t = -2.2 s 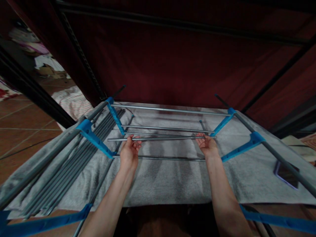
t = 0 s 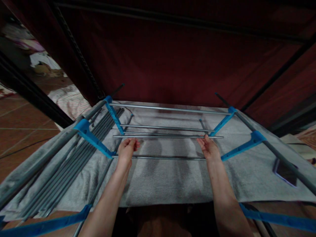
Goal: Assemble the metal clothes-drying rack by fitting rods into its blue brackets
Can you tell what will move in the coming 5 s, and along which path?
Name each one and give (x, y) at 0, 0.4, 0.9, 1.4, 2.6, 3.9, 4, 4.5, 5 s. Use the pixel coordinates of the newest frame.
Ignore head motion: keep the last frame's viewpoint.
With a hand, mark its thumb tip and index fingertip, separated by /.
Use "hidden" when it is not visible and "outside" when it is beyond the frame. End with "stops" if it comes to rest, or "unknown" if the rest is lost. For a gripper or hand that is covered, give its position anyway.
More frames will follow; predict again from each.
silver metal rod: (168, 137) (167, 137) (167, 138) (169, 139) (169, 138) (163, 132) (164, 134) (169, 133) (168, 132)
left hand: (135, 138)/(137, 140) (143, 141)/(142, 136) (141, 143)/(142, 140) (141, 144)/(139, 141) (151, 143)/(149, 140) (147, 135)/(145, 133) (147, 136)/(146, 134) (152, 136)/(152, 134) (149, 136)/(148, 133)
right hand: (204, 136)/(206, 137) (205, 137)/(206, 137) (204, 135)/(207, 136) (205, 134)/(207, 136) (203, 132)/(205, 134) (197, 131)/(197, 132) (198, 132)/(198, 133) (202, 130)/(202, 132) (198, 128)/(199, 129)

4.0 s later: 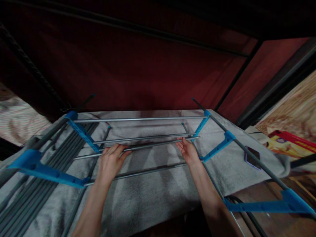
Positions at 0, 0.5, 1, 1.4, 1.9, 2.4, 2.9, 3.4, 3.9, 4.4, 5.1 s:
silver metal rod: (148, 145) (153, 144) (152, 142) stops
left hand: (129, 151)/(128, 149) (135, 150)/(134, 147) stops
right hand: (181, 137)/(182, 139) (185, 135)/(185, 136) (182, 133)/(182, 135) stops

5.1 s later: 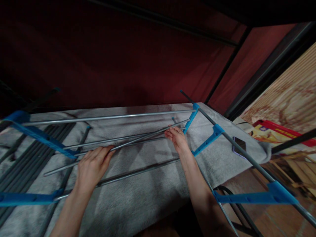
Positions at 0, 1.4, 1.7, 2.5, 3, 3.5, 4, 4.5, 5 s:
silver metal rod: (137, 140) (133, 135) (134, 136) (127, 135) (125, 135) (128, 133) (135, 131) (135, 130) (131, 133)
left hand: (113, 154)/(113, 149) (110, 147)/(110, 137) (110, 148)/(111, 137) (63, 154)/(38, 148) (48, 153)/(42, 150) (47, 149)/(41, 147) (58, 149)/(43, 151) unknown
right hand: (169, 128)/(171, 130) (164, 130)/(165, 130) (158, 130)/(157, 131) (160, 131)/(155, 129) (161, 131)/(156, 130) stops

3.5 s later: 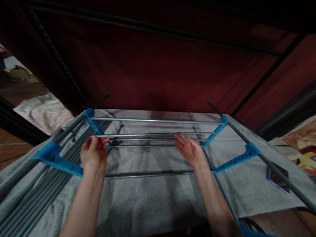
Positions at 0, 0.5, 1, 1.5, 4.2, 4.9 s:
right hand: (187, 138)/(182, 137) (186, 137)/(182, 136) (187, 137)/(182, 136) (187, 138)/(182, 137) (209, 139)/(220, 130) (208, 139)/(220, 132)

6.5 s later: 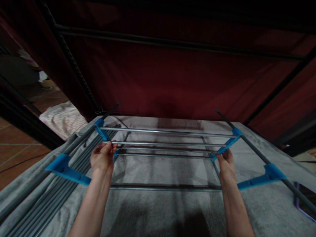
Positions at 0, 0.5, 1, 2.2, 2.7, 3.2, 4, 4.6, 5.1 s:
silver metal rod: (165, 144) (164, 143) (163, 145) (158, 145) (159, 144) (159, 143) stops
left hand: (112, 144)/(106, 146) (113, 144)/(108, 147) (113, 144)/(104, 141) (112, 145)/(106, 140) (110, 146)/(108, 140) (111, 144)/(108, 138) (111, 143)/(109, 140) (110, 143)/(110, 144) (110, 143)/(109, 145)
right hand: (216, 152)/(224, 146) (216, 154)/(215, 148) (192, 152)/(188, 141) (107, 145)/(110, 141) (103, 145)/(110, 140) (101, 143)/(110, 140) stops

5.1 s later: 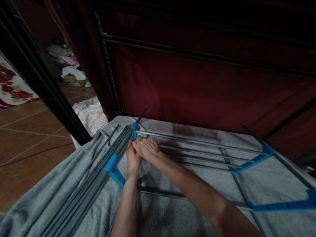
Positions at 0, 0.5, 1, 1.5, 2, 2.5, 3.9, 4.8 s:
left hand: (141, 145)/(139, 147) (141, 145)/(139, 147) (139, 145)/(138, 144) (139, 145)/(139, 143) (141, 144)/(141, 142) (141, 145)/(136, 136) (141, 140)/(134, 132) (141, 141)/(133, 133)
right hand: (134, 143)/(139, 142) (133, 142)/(139, 141) (134, 143)/(137, 143) (141, 145)/(139, 145) (142, 144)/(140, 144) (141, 144)/(142, 143) (155, 136)/(153, 132) (153, 137)/(152, 136)

